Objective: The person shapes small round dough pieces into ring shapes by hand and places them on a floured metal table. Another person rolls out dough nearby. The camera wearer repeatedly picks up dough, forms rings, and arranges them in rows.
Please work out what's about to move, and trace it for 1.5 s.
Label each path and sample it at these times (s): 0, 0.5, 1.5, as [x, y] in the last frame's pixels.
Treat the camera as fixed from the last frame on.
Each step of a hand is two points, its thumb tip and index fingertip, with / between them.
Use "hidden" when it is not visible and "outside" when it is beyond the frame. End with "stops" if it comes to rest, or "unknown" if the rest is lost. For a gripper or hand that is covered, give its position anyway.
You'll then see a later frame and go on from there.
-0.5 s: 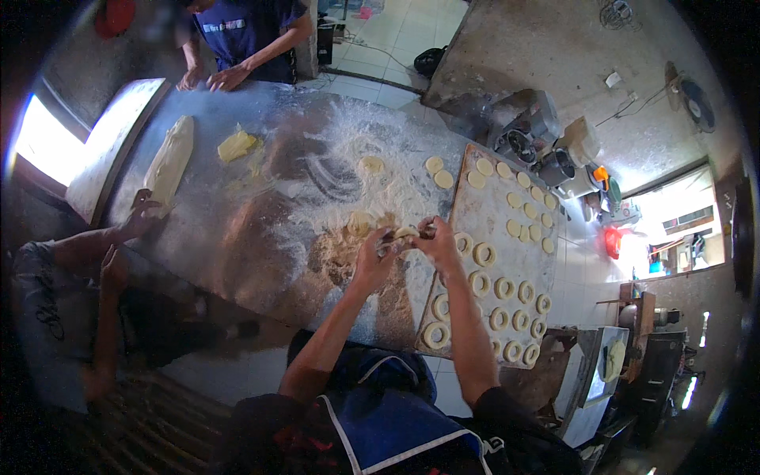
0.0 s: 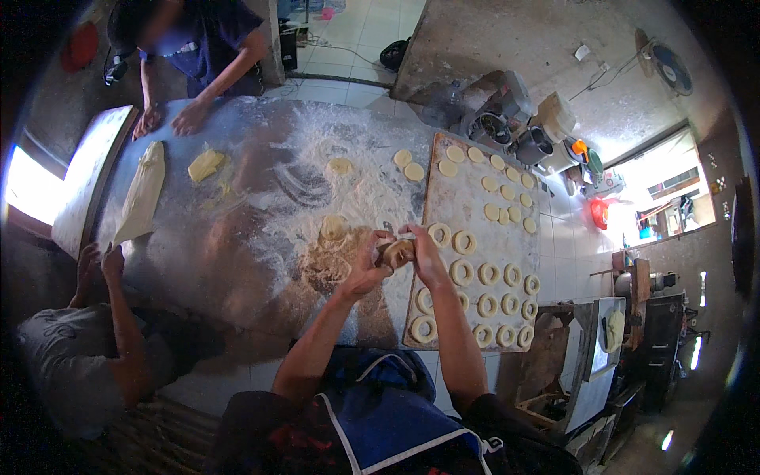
pale dough ring: [398, 252] [433, 246] [484, 258]
left hand: [391, 259]/[389, 238] [414, 228]/[425, 236] [476, 242]/[474, 248]
right hand: [407, 232]/[401, 234] [448, 229]/[436, 251] [497, 248]/[485, 263]

